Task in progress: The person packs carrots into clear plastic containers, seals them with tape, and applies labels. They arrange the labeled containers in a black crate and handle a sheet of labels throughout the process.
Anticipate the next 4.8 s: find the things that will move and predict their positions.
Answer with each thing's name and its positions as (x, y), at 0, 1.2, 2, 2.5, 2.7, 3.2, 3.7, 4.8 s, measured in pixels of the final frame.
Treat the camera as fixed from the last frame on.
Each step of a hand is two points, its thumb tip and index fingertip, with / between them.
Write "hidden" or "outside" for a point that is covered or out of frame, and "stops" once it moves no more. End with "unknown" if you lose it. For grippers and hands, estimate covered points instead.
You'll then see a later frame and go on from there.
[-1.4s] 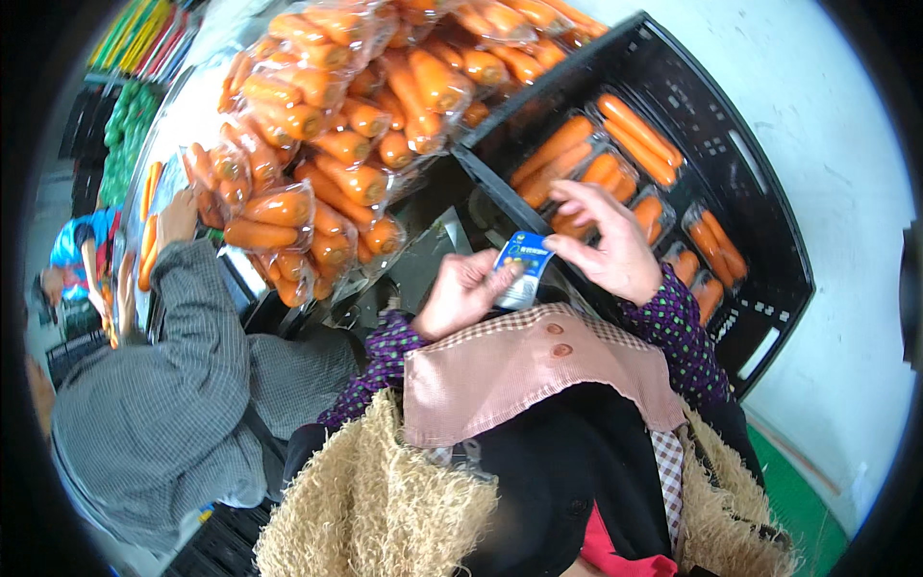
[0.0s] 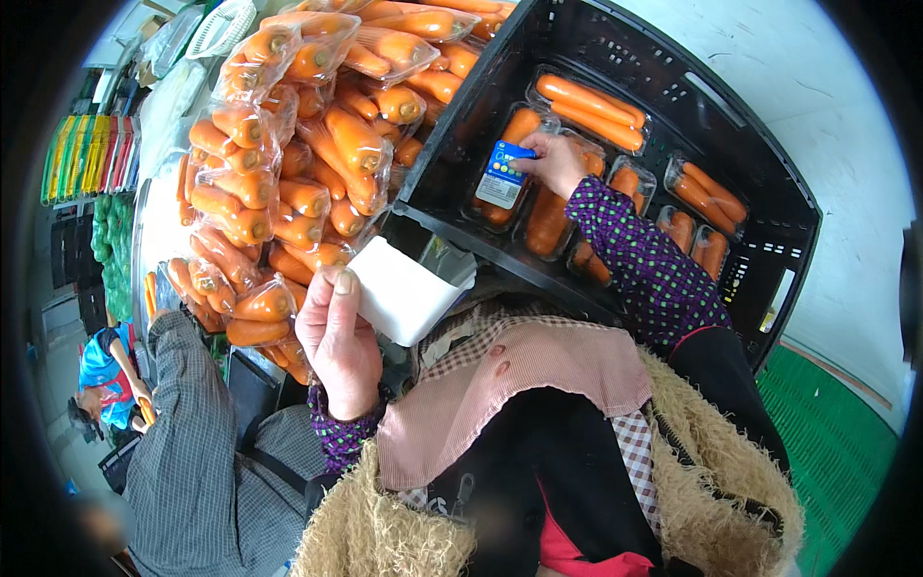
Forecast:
strip of blue and white labels: (404, 288) (510, 268) (466, 260) (506, 260) (516, 261) (560, 310) (558, 278) (621, 303)
blue and white product label: hidden (543, 271) (585, 187) (550, 198) (576, 204) stops
blue and white product label: hidden hidden hidden hidden hidden (564, 302) (607, 226) (648, 229)
left hand: (340, 284)/(354, 281) (525, 274)/(510, 266) (442, 303)/(439, 309) (482, 300)/(479, 300) (493, 297)/(486, 296) (559, 298)/(555, 295) (549, 312)/(547, 298) (606, 291)/(613, 276)
right hand: (512, 164)/(516, 154) (550, 278)/(560, 262) (599, 173)/(597, 168) (539, 206)/(551, 187) (553, 186)/(550, 182) (586, 285)/(585, 264) (608, 219)/(621, 194) (643, 287)/(653, 264)

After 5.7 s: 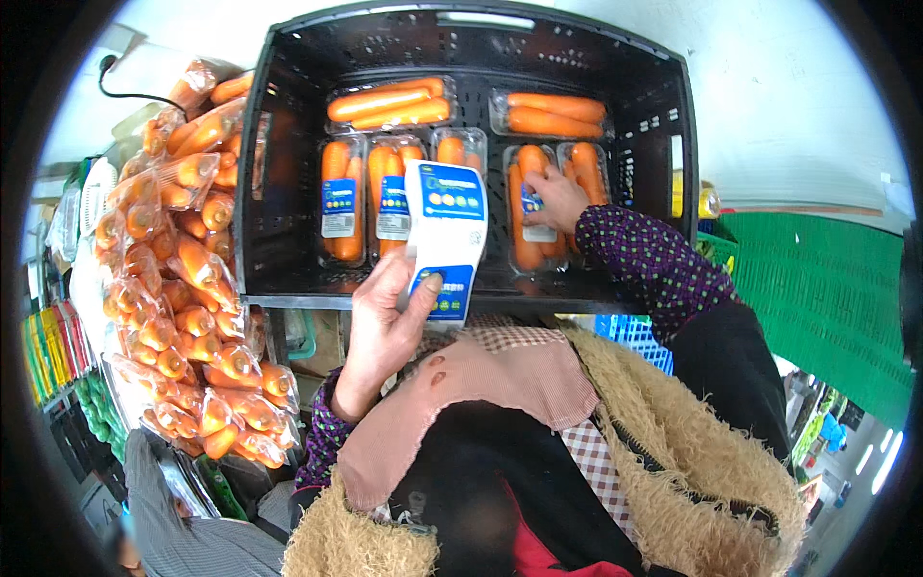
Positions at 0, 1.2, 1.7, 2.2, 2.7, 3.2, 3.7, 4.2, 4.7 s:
strip of blue and white labels: (444, 242) (476, 260) (466, 250) (461, 253) (473, 209) (451, 213) (427, 238) (387, 241) (363, 257)
blue and white product label: hidden hidden hidden (467, 225) (525, 50) (556, 120) (565, 126) stops
blue and white product label: hidden hidden hidden hidden hidden hidden (432, 185) (348, 51) (397, 98)
left hand: (438, 280)/(437, 262) (466, 287)/(462, 286) (451, 286)/(450, 277) (451, 260)/(443, 244) (465, 257)/(454, 257) (460, 248)/(451, 234) (437, 255)/(423, 230) (397, 272)/(394, 284) (374, 287)/(369, 279)
right hand: (526, 220)/(535, 188) (595, 205)/(599, 176) (598, 223)/(607, 200) (478, 215)/(460, 192) (531, 14)/(524, 10) (548, 115)/(535, 82) (441, 168)/(419, 145) (348, 30)/(337, 30) (408, 106)/(387, 80)

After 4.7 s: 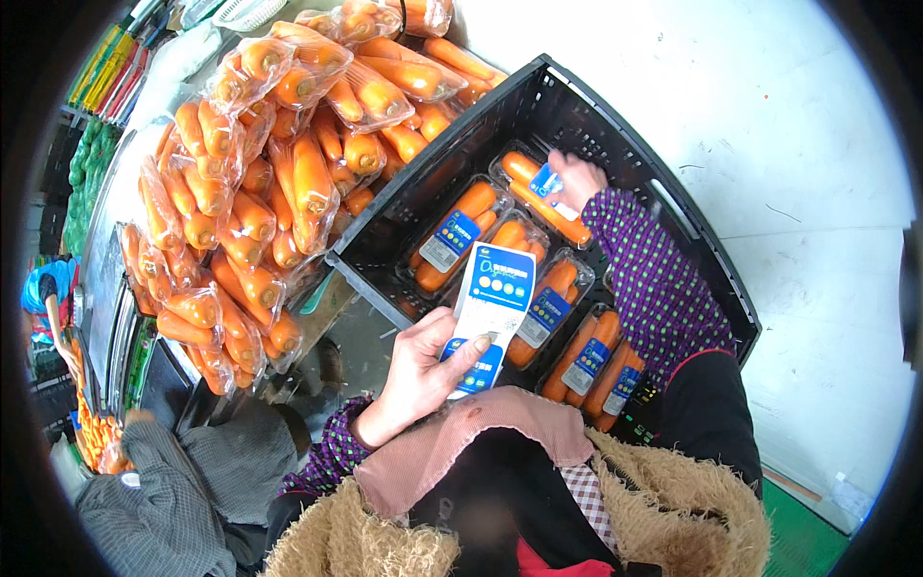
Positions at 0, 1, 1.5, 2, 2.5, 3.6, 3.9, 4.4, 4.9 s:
strip of blue and white labels: (490, 314) (363, 321) hidden hidden hidden hidden hidden hidden hidden
left hand: (486, 345)/(479, 332) (349, 306)/(356, 328) (367, 206)/(370, 213) (395, 213)/(397, 218) (406, 281)/(412, 280) (434, 324)/(436, 321) (469, 342)/(469, 337) (466, 283)/(462, 204) (381, 225)/outside
right hand: (552, 199)/(556, 167) (363, 381)/(349, 353) (659, 298)/(669, 296) unknown

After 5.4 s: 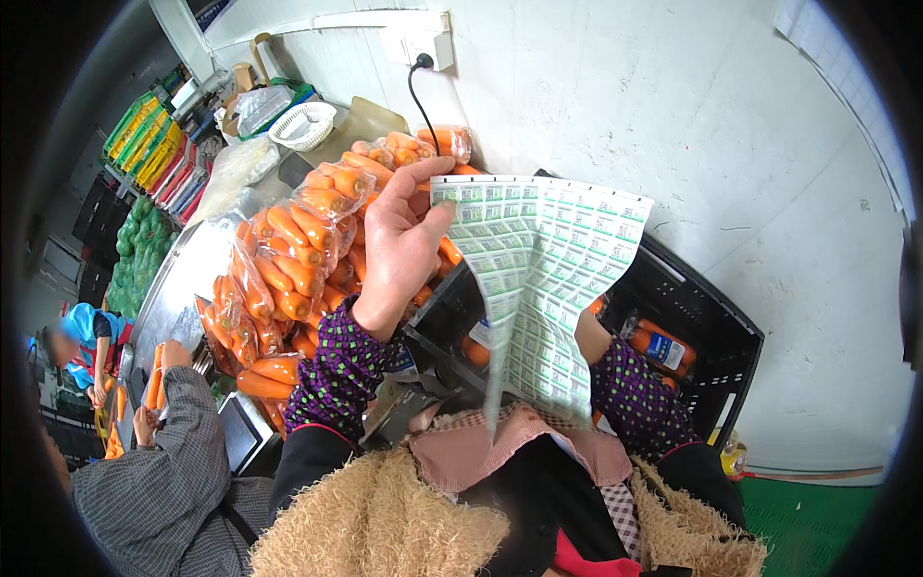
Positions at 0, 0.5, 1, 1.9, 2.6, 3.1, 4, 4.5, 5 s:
sheet of small green stickers: (541, 281) (498, 255) (549, 258) (472, 284) (504, 303) (497, 335) (502, 289) (525, 282) (544, 291)
small green sticker: hidden hidden hidden hidden (566, 220) (595, 215) (559, 265) hidden hidden
left hand: (456, 207)/(458, 162) (457, 183)/(443, 132) (487, 176)/(463, 110) (479, 199)/(473, 181) (550, 211)/(556, 228) (327, 211)/(338, 216) (498, 233)/(491, 244) (533, 217)/(538, 228) (587, 219)/(580, 238)
right hand: (564, 253)/(524, 253) (530, 338)/(576, 216) (676, 205)/(613, 199) (608, 216)/(616, 194) (580, 225)/(582, 205) (606, 216)/(605, 216) (559, 265)/(560, 259) (584, 241)/(575, 232) (604, 252)/(611, 218)

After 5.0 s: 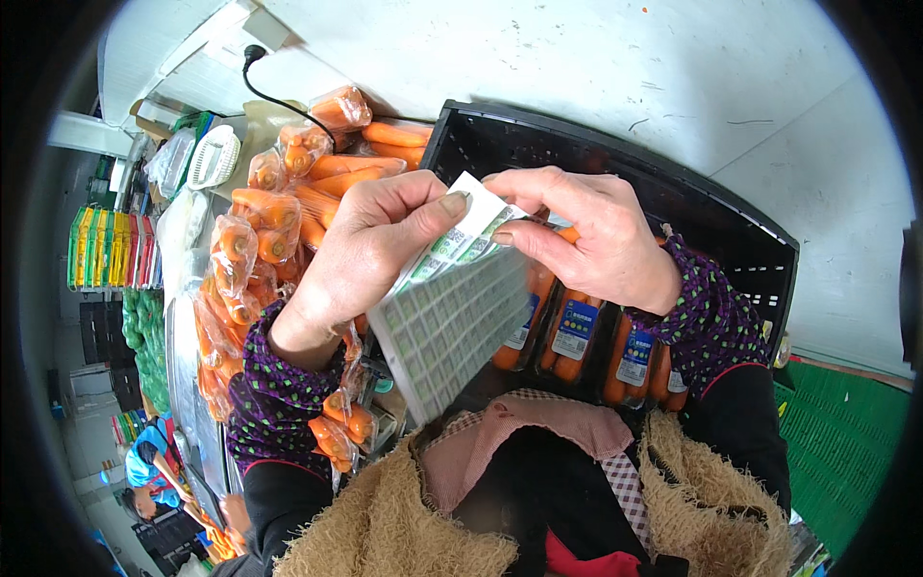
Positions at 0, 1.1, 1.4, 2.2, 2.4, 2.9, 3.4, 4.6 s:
sheet of small green stickers: (450, 303) (492, 355) (514, 317) (524, 340) (536, 348) (524, 346) (489, 371) (510, 362)
small green sticker: (505, 215) (635, 241) (629, 239) hidden hidden hidden (637, 237) (637, 237)
small green sticker: hidden hidden hidden hidden hidden (581, 317) (683, 316) hidden
left hand: (457, 200)/(460, 228) (437, 223)/(415, 249) (471, 225)/(454, 249) (564, 266)/(539, 269) (576, 280)/(552, 282) (561, 276)/(539, 276) (456, 290)/(432, 306) (537, 288)/(507, 296)
right hand: (505, 235)/(492, 185) (645, 241)/(641, 235) (641, 235)/(636, 226) (584, 323)/(594, 291) (593, 338)/(609, 311) (593, 332)/(599, 324) (688, 315)/(689, 316) (573, 373)/(582, 355)

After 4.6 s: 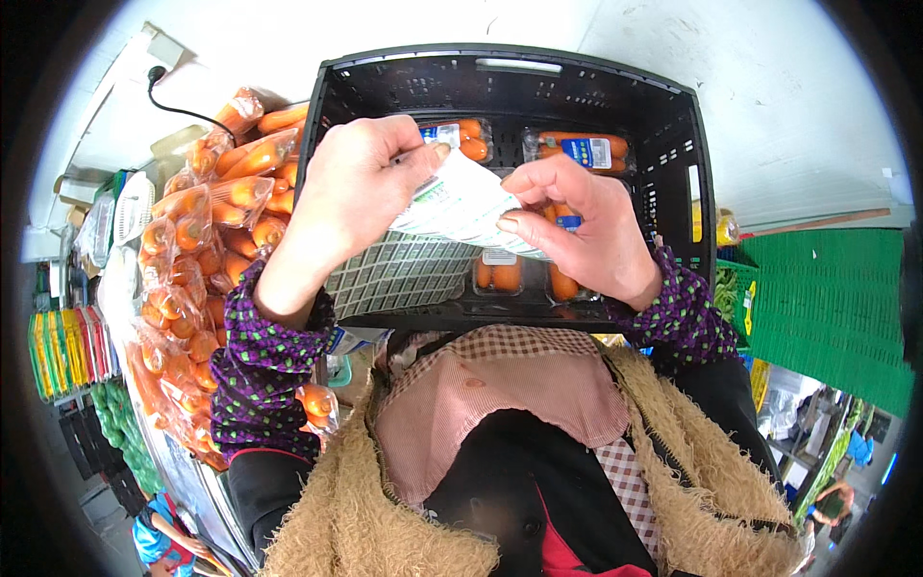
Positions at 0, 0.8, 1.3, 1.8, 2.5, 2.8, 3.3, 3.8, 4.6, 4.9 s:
sheet of small green stickers: (433, 238) (398, 233) (363, 265) (340, 325) (318, 393) (319, 383) (322, 378) (326, 374) stops
small green sticker: (511, 211) (562, 153) (579, 206) (583, 212) hidden hidden hidden hidden hidden hidden
left hand: (437, 151)/(410, 173) (344, 166)/(333, 192) (199, 208)/(211, 232) unknown
right hand: (508, 223)/(509, 196) (570, 178)/(570, 169) (577, 205)/(578, 205) (586, 209)/(586, 213) (576, 206)/(579, 212) (577, 201)/(580, 208) (627, 224)/(633, 224) (621, 214)/(626, 220) (635, 199)/(639, 207) (633, 203)/(637, 207)

